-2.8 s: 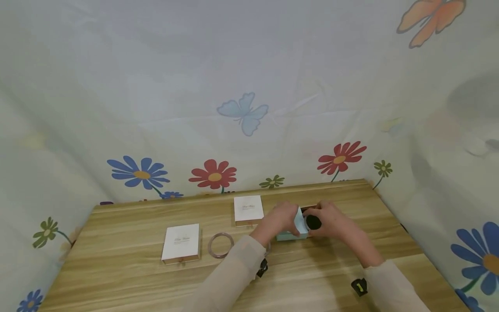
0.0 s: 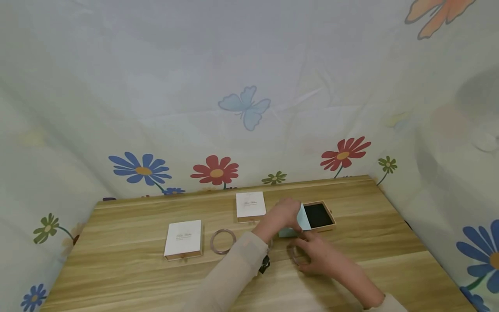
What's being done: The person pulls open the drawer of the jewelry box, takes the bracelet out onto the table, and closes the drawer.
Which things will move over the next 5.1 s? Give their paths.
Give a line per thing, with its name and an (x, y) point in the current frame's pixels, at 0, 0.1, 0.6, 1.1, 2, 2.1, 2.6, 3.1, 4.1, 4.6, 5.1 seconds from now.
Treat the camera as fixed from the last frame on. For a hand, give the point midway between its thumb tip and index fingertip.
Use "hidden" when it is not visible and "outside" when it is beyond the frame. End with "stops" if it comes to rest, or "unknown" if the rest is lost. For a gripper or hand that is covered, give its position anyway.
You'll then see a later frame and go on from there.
right hand: (289, 252) (289, 252) (289, 251) (295, 250) (303, 239) (308, 235) (324, 222) (326, 216) (326, 215) (320, 216) (308, 216)

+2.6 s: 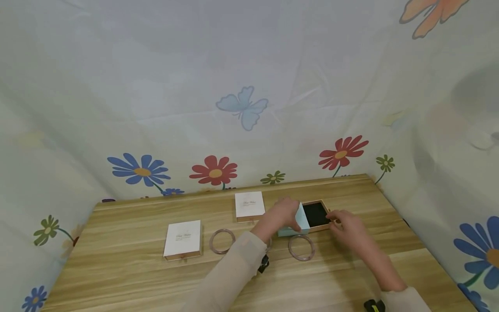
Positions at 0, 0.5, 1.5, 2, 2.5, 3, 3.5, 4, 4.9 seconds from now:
right hand: (322, 220) (324, 215) (325, 214) (318, 215) (307, 215) (301, 216) (301, 218) (304, 224) (306, 232)

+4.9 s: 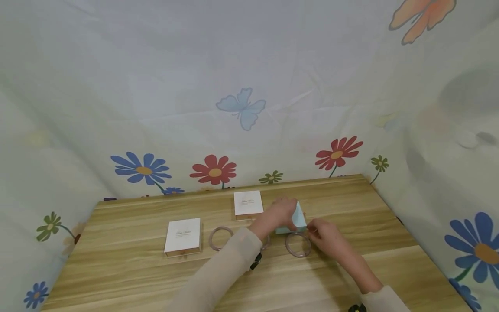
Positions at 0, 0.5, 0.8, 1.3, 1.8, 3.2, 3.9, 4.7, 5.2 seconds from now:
light blue jewelry box with drawer: (290, 216) (290, 216) (289, 216) (289, 216) (288, 216) (286, 213) (285, 212) (286, 207) (286, 205)
right hand: (303, 229) (300, 220) (298, 216) (298, 216) (302, 227) (300, 231) (299, 232) stops

